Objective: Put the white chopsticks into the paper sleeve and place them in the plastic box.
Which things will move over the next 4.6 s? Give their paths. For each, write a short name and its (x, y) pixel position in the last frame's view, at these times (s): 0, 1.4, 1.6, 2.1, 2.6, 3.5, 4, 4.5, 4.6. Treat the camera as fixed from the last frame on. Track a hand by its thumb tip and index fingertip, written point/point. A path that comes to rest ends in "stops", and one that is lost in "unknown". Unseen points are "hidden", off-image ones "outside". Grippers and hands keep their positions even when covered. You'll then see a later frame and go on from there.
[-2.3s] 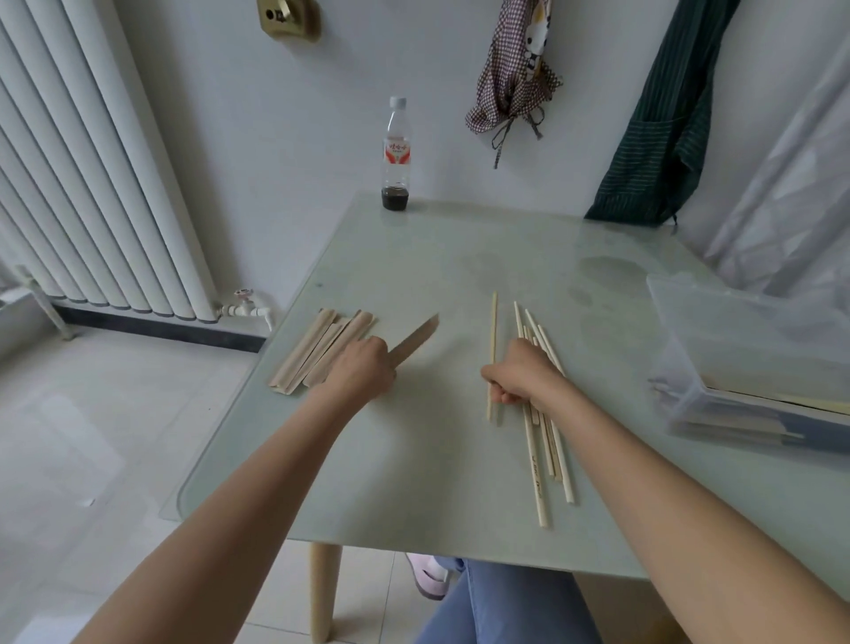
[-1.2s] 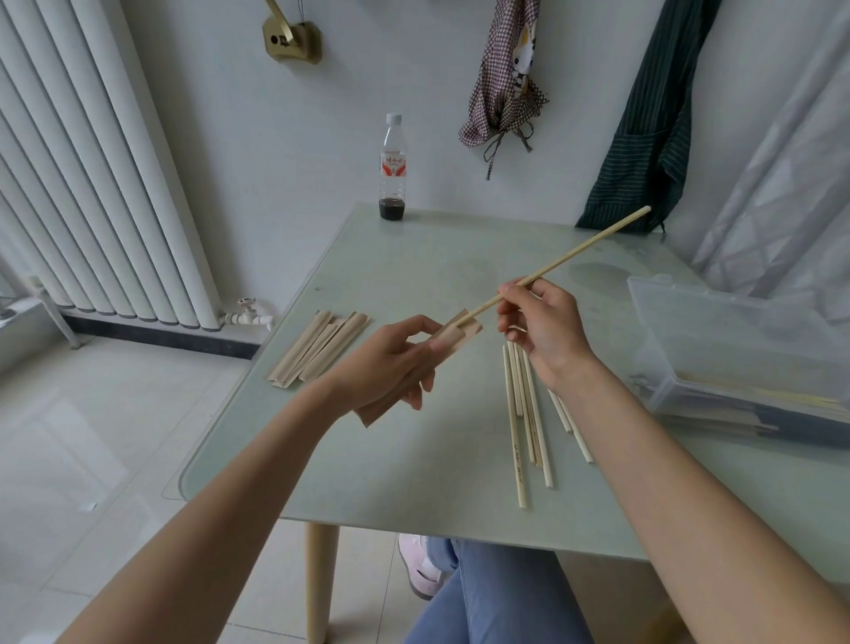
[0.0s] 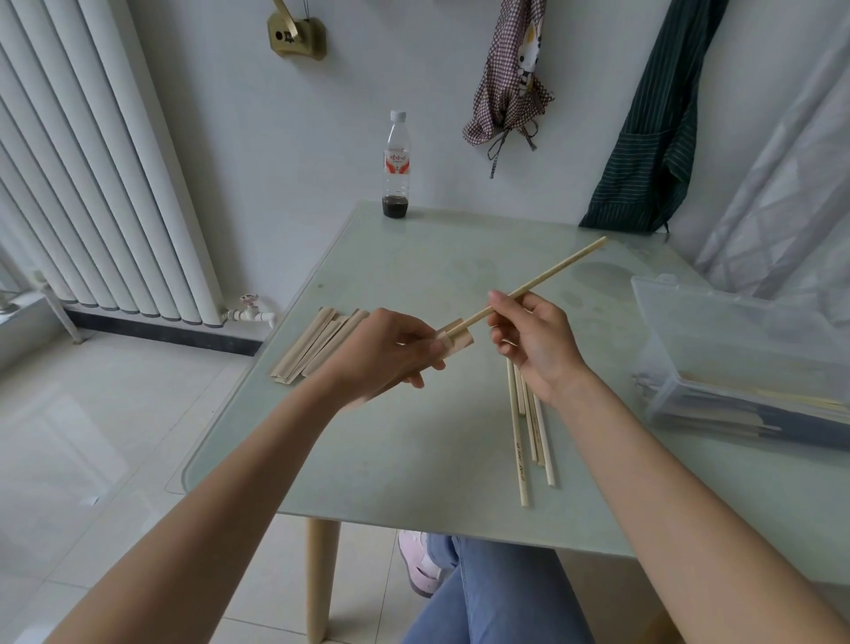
brown paper sleeve: (409, 364) (421, 359) (413, 363) (400, 363) (389, 351) (405, 353) (436, 352) (501, 351) (519, 348)
pale chopstick: (507, 297) (453, 326) (440, 333) (427, 333) (419, 321) (439, 327) (477, 328) (550, 330) (570, 327)
pale chopstick: (515, 421) (515, 421) (515, 421) (532, 419) (540, 345) (541, 309) (551, 305) (602, 324) (612, 332)
left hand: (442, 341)/(443, 353) (461, 330)/(455, 345) (452, 336)/(447, 350) (448, 335)/(435, 355) (435, 321)/(422, 347) (437, 336)/(438, 352) (475, 336)/(471, 356) (538, 343)/(539, 360) (557, 340)/(554, 356)
right hand: (488, 290)/(493, 305) (517, 310)/(495, 335) (506, 379)/(529, 366) (515, 375)/(511, 374) (490, 334)/(484, 333) (516, 310)/(514, 325) (542, 300)/(540, 306) (611, 305)/(611, 312) (620, 309)/(619, 315)

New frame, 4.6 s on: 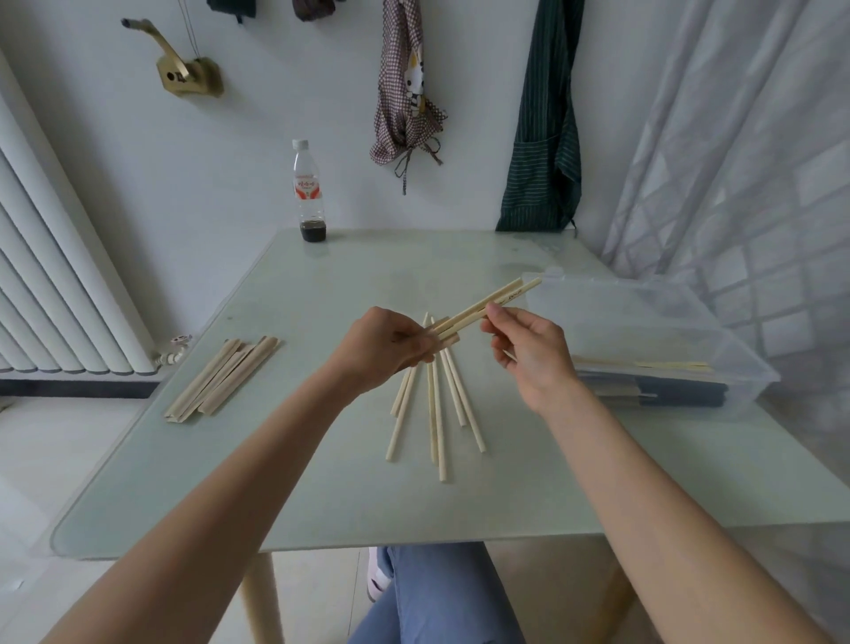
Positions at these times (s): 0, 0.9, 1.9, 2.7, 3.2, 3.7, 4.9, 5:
brown paper sleeve: (400, 355) (614, 355) (611, 364) stops
brown paper sleeve: hidden hidden hidden (240, 373) (236, 373) (255, 364) (283, 379) (280, 381)
pale chopstick: (434, 328) (656, 355) (649, 361) hidden hidden hidden hidden hidden
pale chopstick: (454, 328) (667, 357) (653, 364) hidden hidden hidden hidden hidden
pale chopstick: (410, 365) (410, 365) (410, 365) (413, 348) (370, 324) (378, 333) (415, 328) (407, 334)
left hand: (432, 342)/(432, 358) (647, 357)/(635, 357) (411, 349)/(419, 346) (392, 384)/(384, 395) (262, 363)/(244, 355) (273, 354)/(275, 354) (324, 362)/(330, 373) (321, 364)/(327, 375)
right hand: (484, 306)/(482, 311) (668, 345)/(671, 370) (488, 340)/(466, 328) (408, 348)/(417, 357) (350, 306)/(339, 321) (352, 322)/(343, 327) (353, 338)/(361, 345) (374, 333)/(380, 337)

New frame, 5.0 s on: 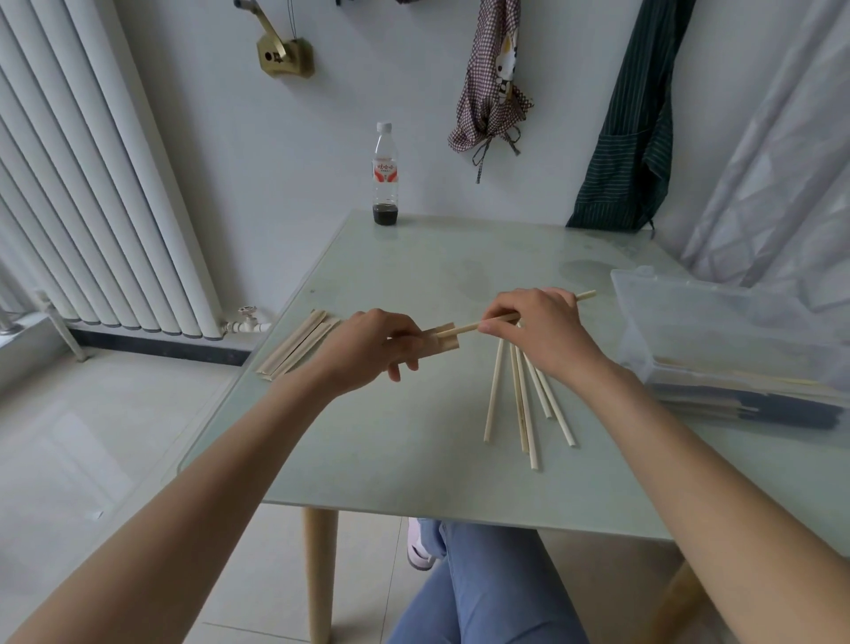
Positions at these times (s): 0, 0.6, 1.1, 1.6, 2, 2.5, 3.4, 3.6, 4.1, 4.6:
brown paper sleeve: (393, 351) (419, 357) (395, 363) (376, 367) (361, 357) (334, 346) (367, 355) (359, 349) (385, 356) (397, 352)
pale chopstick: (498, 320) (466, 336) (429, 348) (406, 348) (387, 334) (361, 323) (404, 338) (397, 331) (424, 334) (437, 331)
pale chopstick: (497, 377) (497, 377) (497, 377) (498, 384) (470, 390) (487, 344) (483, 334) (482, 316) (475, 318) (460, 327)
left hand: (422, 339)/(426, 352) (442, 345)/(448, 358) (420, 351)/(424, 365) (408, 350)/(406, 367) (384, 338)/(389, 355) (359, 325)/(362, 342) (405, 342)/(407, 354) (391, 332)/(394, 350) (421, 337)/(419, 358) (433, 335)/(432, 357)
right hand: (475, 314)/(479, 319) (470, 331)/(472, 331) (503, 308)/(495, 307) (510, 370)/(504, 362) (466, 383)/(472, 388) (477, 339)/(476, 347) (471, 325)/(471, 329) (500, 310)/(501, 309) (481, 313)/(479, 315) (490, 313)/(488, 313)

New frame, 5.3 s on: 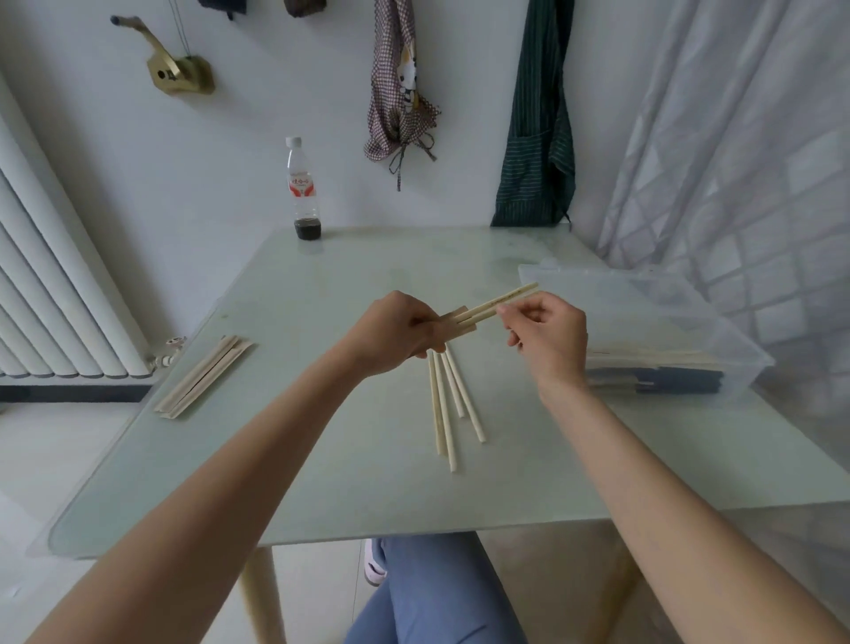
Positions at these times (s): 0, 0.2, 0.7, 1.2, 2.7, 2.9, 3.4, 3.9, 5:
brown paper sleeve: (410, 337) (491, 323) (613, 340) (605, 352) stops
brown paper sleeve: hidden hidden hidden hidden (198, 372) (200, 372) (186, 342) (251, 342) (301, 360)
pale chopstick: (448, 321) (525, 314) (652, 337) (644, 347) hidden hidden hidden hidden hidden
pale chopstick: (454, 325) (529, 318) (656, 342) (647, 349) hidden hidden hidden hidden hidden
pale chopstick: (434, 393) (434, 393) (434, 393) (434, 393) (310, 348) (319, 338) (336, 331) (402, 333) (382, 334)
left hand: (444, 323)/(441, 346) (512, 312)/(515, 332) (646, 331)/(640, 332) (536, 291)/(550, 288) (198, 367)/(198, 361) (203, 368)/(202, 367) (178, 339)/(189, 335) (264, 325)/(267, 341) (318, 346)/(329, 359)
right hand: (498, 305)/(509, 314) (572, 300)/(581, 277) (674, 330)/(664, 352) (598, 307)/(584, 313) (305, 345)/(311, 359) (318, 334)/(307, 340) (333, 325)/(323, 335) (378, 320)/(374, 337) (363, 338)/(366, 334)

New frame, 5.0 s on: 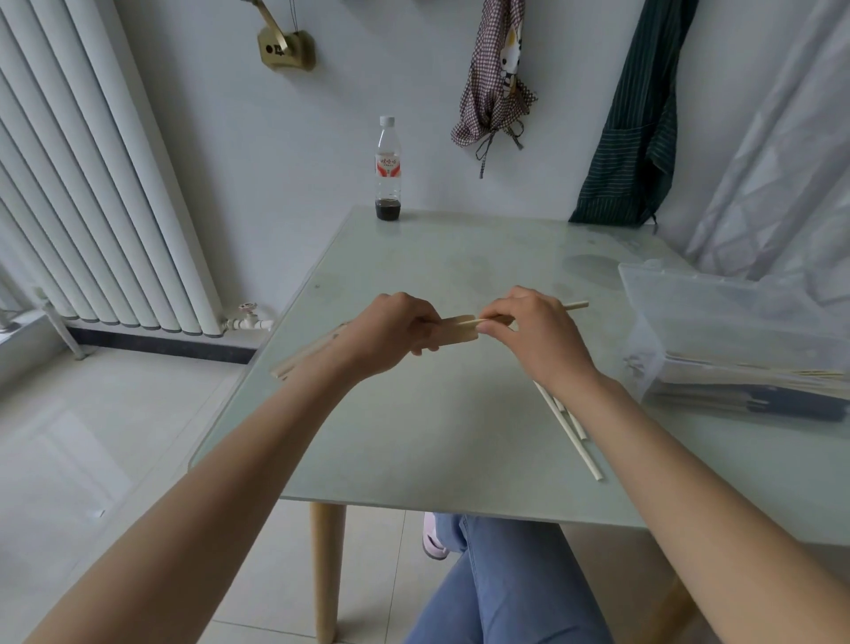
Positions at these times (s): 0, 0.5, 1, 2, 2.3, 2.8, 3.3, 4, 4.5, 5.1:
brown paper sleeve: (413, 336) (424, 340) (391, 342) (378, 338) (391, 337) (397, 336) (433, 339) (521, 326) (691, 320) (716, 359)
pale chopstick: (493, 319) (458, 331) (422, 329) (416, 321) (428, 324) (439, 318) (475, 323) (565, 313) (731, 322) (762, 364)
pale chopstick: (551, 405) (551, 405) (550, 403) (535, 337) (527, 322) (521, 299) (519, 314) (568, 318) (737, 327) (766, 367)
left hand: (431, 324)/(439, 338) (441, 330)/(450, 341) (404, 330)/(416, 345) (402, 324)/(409, 337) (418, 323)/(425, 334) (431, 325)/(429, 341) (458, 327)/(460, 342) (548, 318)/(541, 335) (713, 315)/(705, 329) (724, 338)/(728, 334)
right hand: (475, 320)/(476, 317) (490, 328)/(489, 326) (525, 354)/(533, 348) (503, 329)/(493, 334) (489, 319)/(479, 318) (511, 310)/(515, 320) (522, 302)/(517, 309) (607, 299)/(604, 308) (766, 319)/(751, 305) (774, 345)/(791, 377)

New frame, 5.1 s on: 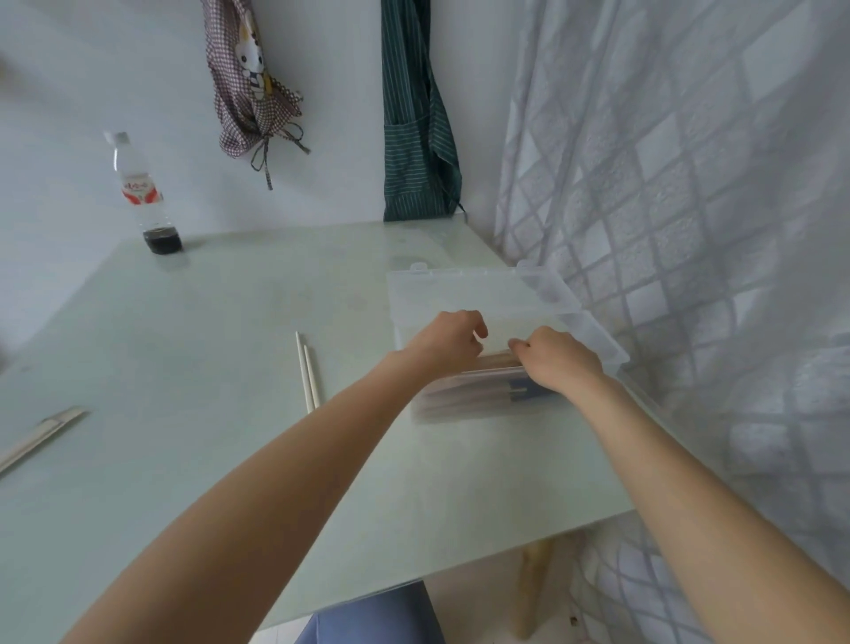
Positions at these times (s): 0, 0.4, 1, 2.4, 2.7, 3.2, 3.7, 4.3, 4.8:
brown paper sleeve: (27, 446) (27, 446) (27, 446) (31, 464) (50, 462) (68, 441) (72, 434) (79, 430) (112, 426)
pale chopstick: (304, 386) (304, 386) (311, 399) (207, 392) (223, 408) (268, 398) (268, 383) (236, 385) (182, 402)
left hand: (471, 339)/(480, 331) (345, 330)/(371, 318) (302, 410)/(310, 395) (43, 437)/(23, 423) (70, 436)/(62, 442) (96, 424)/(94, 419) (95, 427)/(93, 423) (104, 420)/(124, 407) (139, 414)/(159, 404)
right hand: (516, 336)/(533, 363) (456, 314)/(450, 322) (324, 416)/(318, 418) (155, 386)/(148, 400) (181, 398)/(173, 413) (206, 397)/(193, 414) (192, 393)/(184, 399) (181, 397)/(191, 404) (175, 400)/(195, 409)

